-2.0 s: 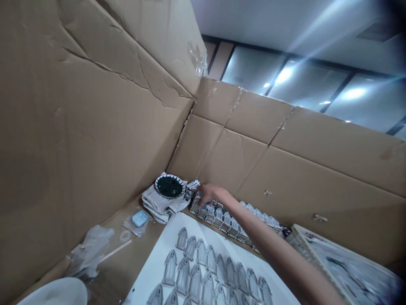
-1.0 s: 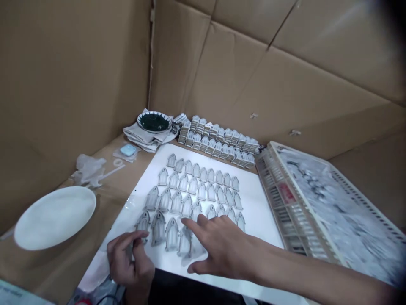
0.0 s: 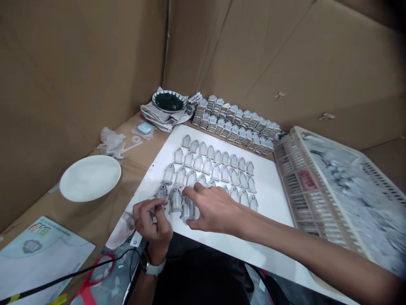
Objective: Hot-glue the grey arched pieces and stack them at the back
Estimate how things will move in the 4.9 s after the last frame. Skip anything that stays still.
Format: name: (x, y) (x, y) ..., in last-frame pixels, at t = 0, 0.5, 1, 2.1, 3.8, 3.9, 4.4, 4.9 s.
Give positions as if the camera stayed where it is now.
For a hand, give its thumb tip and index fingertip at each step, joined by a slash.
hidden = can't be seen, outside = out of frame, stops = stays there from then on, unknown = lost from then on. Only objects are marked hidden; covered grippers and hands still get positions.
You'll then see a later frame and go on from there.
bunch of grey arched pieces: (188, 208) (177, 202) (163, 194) (156, 196) (153, 196) (152, 197) (150, 199) (225, 119)
left hand: (156, 204)/(163, 203) (153, 206)/(145, 204) (149, 210)/(144, 211) (157, 213)/(143, 200) (155, 210)/(138, 202) (155, 210)/(138, 202) (158, 216)/(140, 202) (183, 161)/(177, 152)
right hand: (188, 222)/(186, 196) (178, 214)/(177, 191) (166, 208)/(163, 186) (158, 207)/(158, 190) (153, 211)/(155, 190) (154, 212)/(154, 191) (154, 213)/(155, 194) (223, 130)/(217, 116)

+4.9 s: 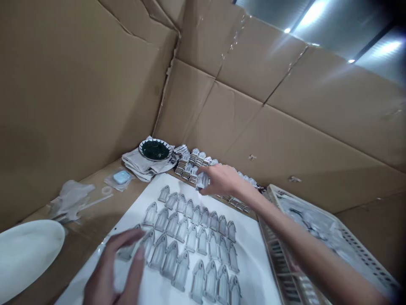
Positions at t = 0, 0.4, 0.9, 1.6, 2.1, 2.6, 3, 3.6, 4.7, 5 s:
bunch of grey arched pieces: (203, 180) (192, 165) (189, 164) (195, 166) (193, 166) (193, 167) (191, 165) (195, 172) stops
single grey arched piece: hidden hidden hidden hidden hidden (202, 168) (196, 166) (207, 171) (189, 186) (195, 182)
left hand: (148, 236)/(145, 219) (178, 153)/(179, 157) (186, 154)/(182, 154) (189, 158)/(184, 156) (189, 158)/(185, 156) (189, 158)/(184, 156) (188, 157)/(184, 155) (187, 156)/(183, 155) (181, 150)/(178, 150) (174, 147)/(170, 148)
right hand: (201, 191)/(197, 174) (190, 169)/(191, 161) (188, 169)/(190, 163) (194, 171)/(197, 163) (194, 170)/(195, 162) (196, 167)/(199, 164) (191, 165)/(194, 162) (205, 163)/(203, 165) (189, 186)/(186, 188) (153, 199)/(156, 192)

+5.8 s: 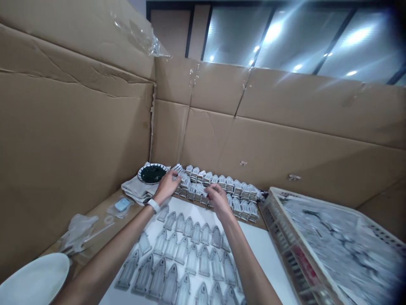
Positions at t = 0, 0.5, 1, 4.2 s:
single grey arched piece: (206, 190) (200, 185) (191, 179) hidden
left hand: (181, 175)/(178, 174) (187, 179)/(183, 176) (185, 176)/(182, 175) (157, 170)/(162, 172)
right hand: (204, 183)/(204, 184) (202, 182)/(201, 183) (190, 176)/(192, 175) (206, 204)/(203, 200)

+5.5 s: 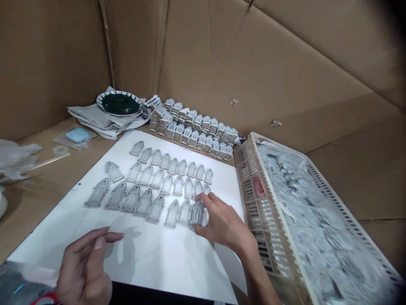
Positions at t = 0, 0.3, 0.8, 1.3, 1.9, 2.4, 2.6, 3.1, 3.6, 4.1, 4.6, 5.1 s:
bunch of grey arched pieces: (197, 213) (195, 214) (185, 213) (183, 214) (168, 214) (167, 212) (167, 213) (168, 218) (170, 226) (159, 230) (143, 225) (184, 159)
left hand: (104, 234)/(102, 229) (103, 236)/(103, 231) (104, 243)/(109, 236) (105, 249)/(110, 241) (103, 247)/(109, 240) (103, 249)/(110, 241) (104, 249)/(111, 241) (100, 249)/(109, 242) (105, 250)/(112, 241) stops
right hand: (198, 227)/(197, 204) (199, 229)/(195, 205) (191, 225)/(187, 204) (188, 228)/(184, 204) (179, 228)/(173, 204) (177, 226)/(170, 200) (176, 227)/(170, 204) (179, 233)/(172, 210) (180, 242)/(173, 216) (168, 244)/(166, 219) (150, 238)/(156, 218) (192, 179)/(189, 157)

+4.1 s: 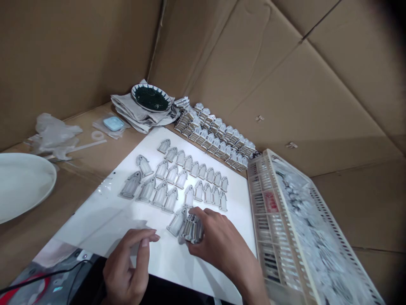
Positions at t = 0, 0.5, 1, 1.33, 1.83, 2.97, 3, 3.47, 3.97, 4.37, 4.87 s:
bunch of grey arched pieces: (192, 229) (178, 222) (234, 169) (213, 127) (200, 120) (196, 115) (196, 115) (197, 114) (195, 113) (206, 119) (206, 119)
right hand: (194, 243)/(190, 219) (176, 235)/(179, 216) (229, 186)/(226, 164) (211, 136)/(211, 125) (196, 130)/(198, 127) (194, 128)/(196, 126) (194, 128)/(196, 126) (196, 128)/(197, 125) (195, 126)/(196, 124) (199, 122)/(200, 119) (238, 201)/(227, 182)

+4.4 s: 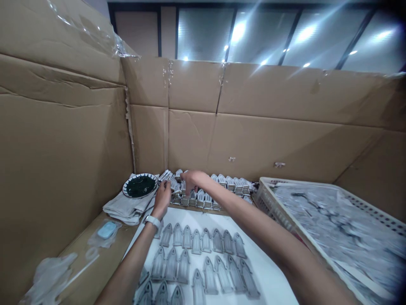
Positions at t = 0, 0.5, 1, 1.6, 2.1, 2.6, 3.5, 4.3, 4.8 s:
bunch of grey arched pieces: (249, 280) (249, 280) (258, 276) (250, 275) (243, 243) (241, 241) (226, 233) (219, 233) (218, 234)
right hand: (183, 192)/(184, 187) (260, 279)/(236, 250) (267, 304)/(239, 255) (265, 302)/(241, 264) (251, 260)/(239, 232) (245, 257)/(234, 234) (228, 251)/(220, 228) (221, 251)/(214, 228) (218, 250)/(214, 228)

